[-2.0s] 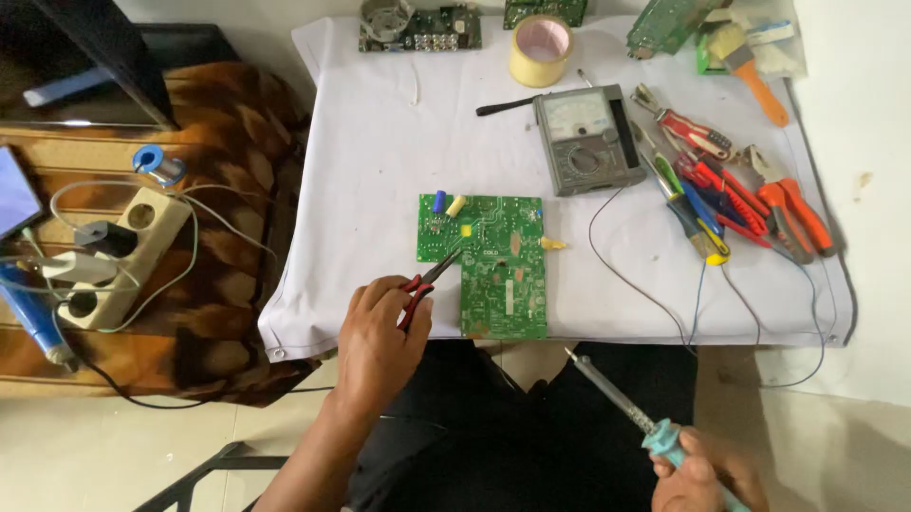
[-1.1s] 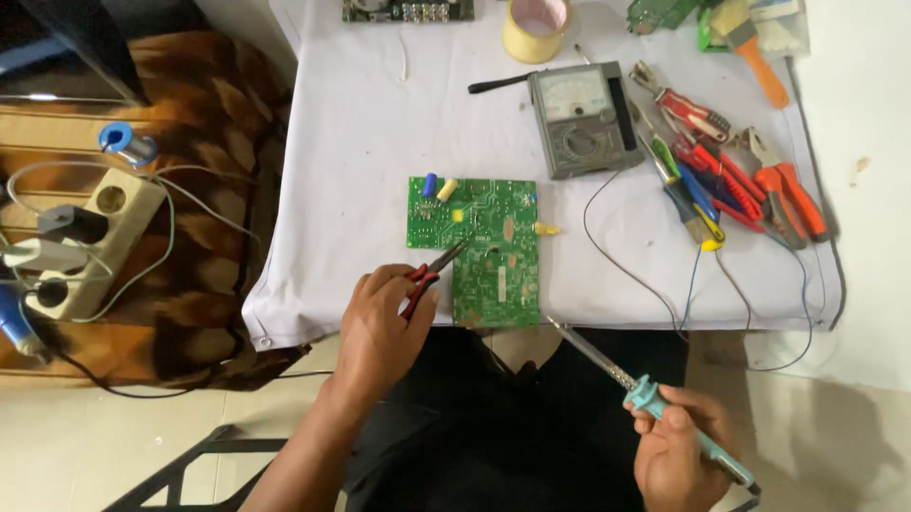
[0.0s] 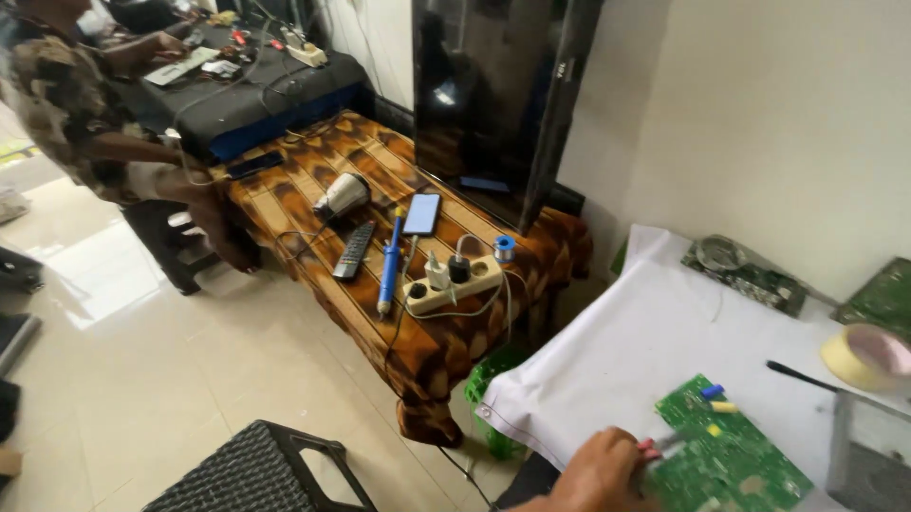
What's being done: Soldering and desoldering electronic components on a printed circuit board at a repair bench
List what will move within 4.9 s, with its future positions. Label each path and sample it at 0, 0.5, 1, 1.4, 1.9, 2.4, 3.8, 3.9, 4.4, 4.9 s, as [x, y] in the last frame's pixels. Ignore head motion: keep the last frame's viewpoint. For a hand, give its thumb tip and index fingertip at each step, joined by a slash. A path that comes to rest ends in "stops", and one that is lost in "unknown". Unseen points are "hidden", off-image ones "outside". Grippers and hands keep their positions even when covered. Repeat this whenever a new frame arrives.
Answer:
red-handled needle-nose pliers: [651, 448] [655, 440] [670, 440] [671, 428] [680, 420] [677, 436] [693, 433] [695, 435] [689, 443] [687, 445]
left hand: [662, 501]/[638, 462] outside/[646, 455] outside/[657, 457] outside/[656, 436] [671, 437]/[663, 428] [675, 440]/[662, 433] [688, 446]/[666, 439] [689, 446]/[672, 435] [685, 455]/[669, 447] [684, 455]/[666, 449]

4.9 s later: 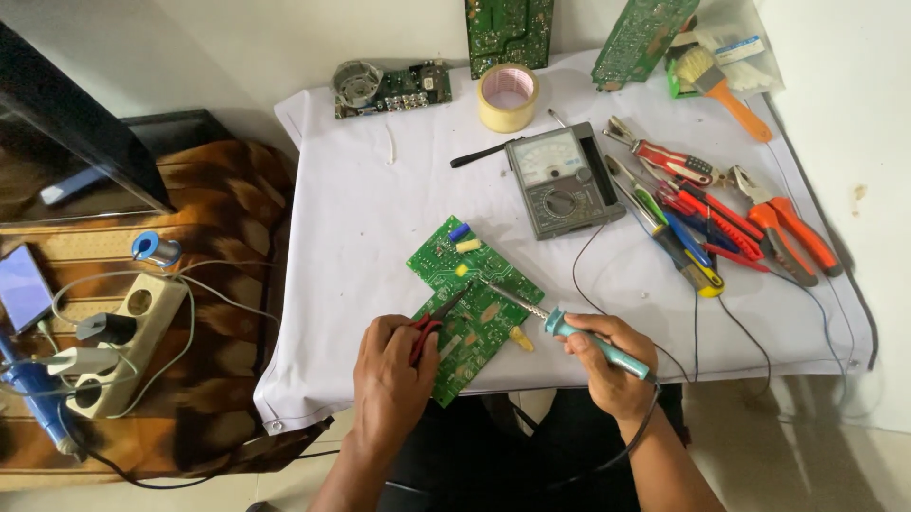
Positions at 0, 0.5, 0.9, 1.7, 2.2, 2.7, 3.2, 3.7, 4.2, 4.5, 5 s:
red-handled needle-nose pliers: [431, 321] [430, 322] [430, 321] [437, 306] [434, 302] [442, 296] [441, 295] [442, 295] [441, 294] [433, 295] [429, 311]
left hand: [433, 334]/[420, 340] [431, 334]/[419, 342] [432, 334]/[420, 342] [435, 321]/[424, 318] [433, 316]/[419, 315] [439, 310]/[423, 314] [442, 313]/[423, 315] [442, 310]/[423, 314] [442, 309]/[424, 314] [429, 312]/[411, 318] [424, 328]/[410, 339]
right hand: [578, 335]/[570, 320] [571, 337]/[566, 321] [570, 337]/[564, 321] [567, 339]/[563, 325] [567, 339]/[561, 323] [564, 328]/[561, 323] [566, 330]/[564, 325] [564, 330]/[561, 324] [558, 333]/[555, 325] [560, 335]/[557, 326] [577, 332]/[572, 325]

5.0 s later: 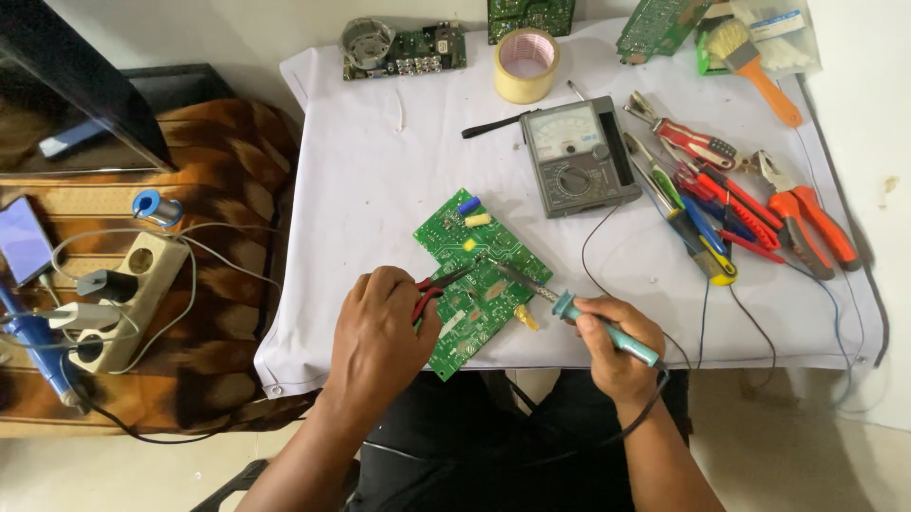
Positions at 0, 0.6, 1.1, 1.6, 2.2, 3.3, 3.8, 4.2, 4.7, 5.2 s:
red-handled needle-nose pliers: [434, 286] [439, 283] [425, 284] [398, 298] [385, 298] [386, 314] [387, 320] [388, 318] [351, 295] [320, 276]
soldering iron with light blue handle: [562, 304] [557, 303] [558, 301] [574, 307] [590, 455] [676, 461] [671, 446] [663, 449] [651, 453] [638, 439]
small black electronic component: hidden hidden hidden [449, 258] [424, 248] [452, 274] [464, 291] [464, 285] [399, 257] [401, 256]
left hand: [429, 303]/[414, 313] [437, 296]/[420, 312] [423, 297]/[407, 310] [403, 309]/[392, 325] [379, 307]/[378, 322] [388, 314]/[387, 322] [393, 320]/[390, 331] [394, 318]/[392, 327] [355, 293]/[349, 321] [336, 289]/[337, 289]
right hand: [584, 314]/[580, 307] [576, 311]/[572, 305] [577, 310]/[573, 303] [600, 316]/[591, 308] [605, 472]/[603, 464] [709, 455]/[683, 483] [706, 452]/[677, 448] unknown

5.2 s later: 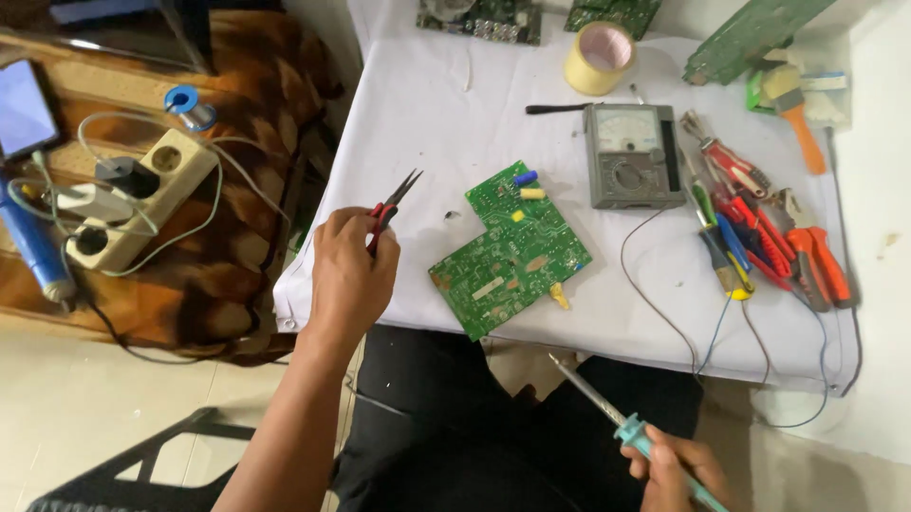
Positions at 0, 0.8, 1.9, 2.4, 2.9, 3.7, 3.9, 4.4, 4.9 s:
red-handled needle-nose pliers: [384, 212] [412, 214] stops
soldering iron with light blue handle: [631, 430] [673, 475] [656, 486] [640, 488] [635, 496] [671, 473] [672, 477] stops
left hand: [391, 230]/[387, 231] [560, 418]/[594, 400] [541, 396]/[574, 372] [529, 376]/[570, 363] [530, 370]/[567, 363] [565, 402]/[585, 379] [550, 366]/[539, 359] [566, 407]/[589, 390] [568, 400]/[591, 378]
right hand: [662, 434]/[640, 436] [709, 493]/[695, 508] outside/[686, 495] outside outside [709, 493]/[683, 499] [711, 498]/[692, 504] outside/[700, 488] outside/[701, 488]

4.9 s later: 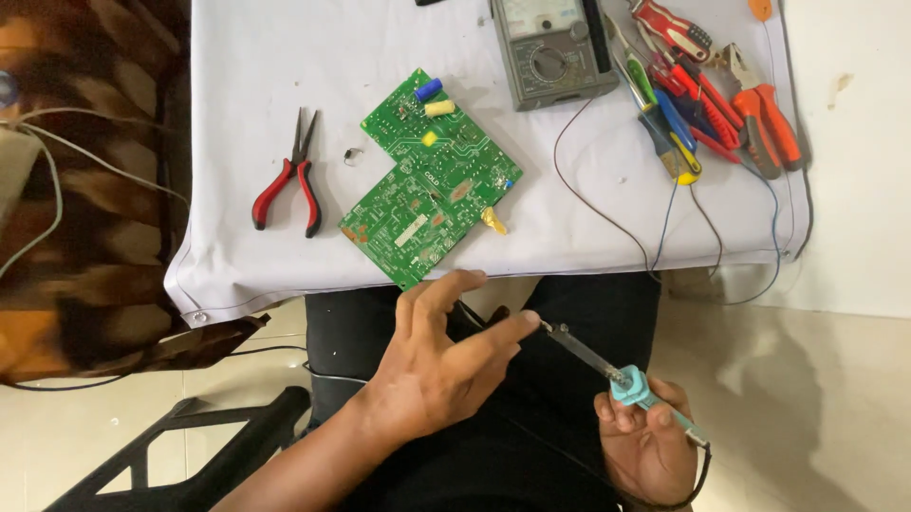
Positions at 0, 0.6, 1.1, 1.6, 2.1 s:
left hand: [509, 337]/[525, 311] [480, 325]/[500, 289] [461, 314]/[488, 280] [447, 312]/[470, 267] [456, 300]/[441, 290]
right hand: [659, 412]/[659, 387] [640, 420]/[658, 391] [628, 430]/[654, 403] stops

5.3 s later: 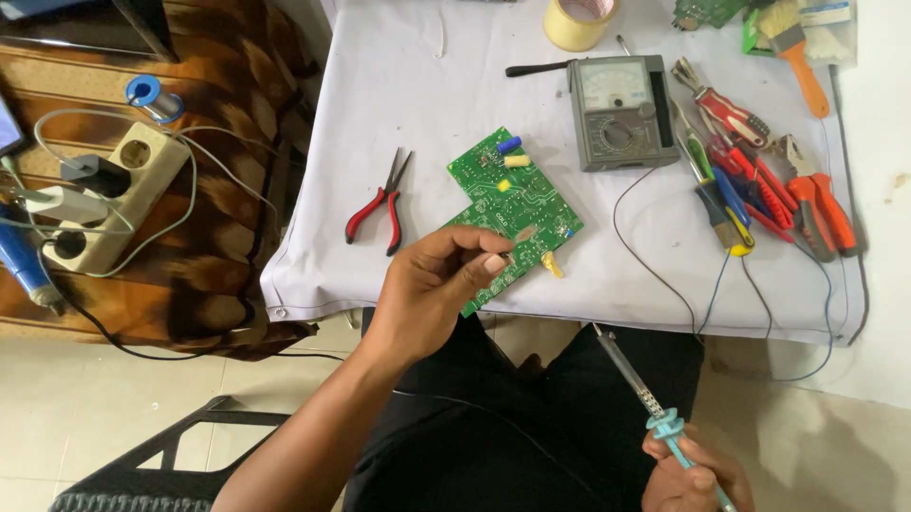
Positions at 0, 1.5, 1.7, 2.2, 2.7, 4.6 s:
soldering iron with light blue handle: [665, 424] [660, 421] [680, 395] [646, 376] [646, 375] [660, 462]
small black electronic component: [508, 255] [493, 260] [541, 318] [587, 392] [603, 413] [530, 331]
left hand: [498, 257]/[505, 248] [485, 276]/[489, 258] [531, 329]/[533, 313] [569, 404]/[573, 387] [585, 412]/[593, 403] [525, 342]/[522, 330]
right hand: [704, 473]/[680, 450] [697, 467]/[679, 444] [674, 447]/[687, 433] [597, 404]/[638, 413] [606, 410]/[642, 414] [679, 477]/[674, 472]

